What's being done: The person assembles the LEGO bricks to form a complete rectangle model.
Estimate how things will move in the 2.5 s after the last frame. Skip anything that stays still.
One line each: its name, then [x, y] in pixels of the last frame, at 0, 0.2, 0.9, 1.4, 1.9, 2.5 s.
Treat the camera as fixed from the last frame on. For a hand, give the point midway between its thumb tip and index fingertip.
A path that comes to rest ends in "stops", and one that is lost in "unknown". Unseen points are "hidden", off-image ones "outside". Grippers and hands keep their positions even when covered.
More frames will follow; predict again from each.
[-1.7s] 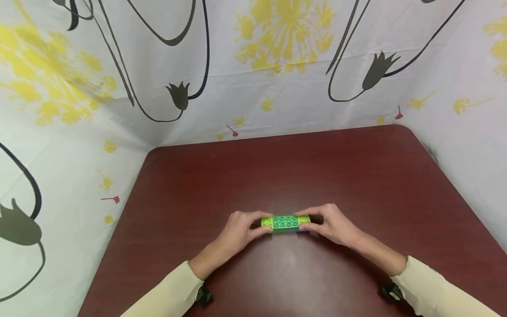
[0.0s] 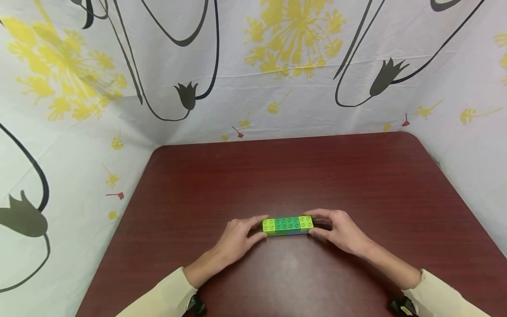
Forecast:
green and blue LEGO brick assembly: [288, 225] [285, 221] [278, 208] [276, 202] [276, 198] [276, 195]
left hand: [273, 225] [271, 221] [263, 206] [261, 199] [261, 196] [262, 193]
right hand: [310, 223] [309, 219] [303, 204] [300, 198] [299, 194] [299, 191]

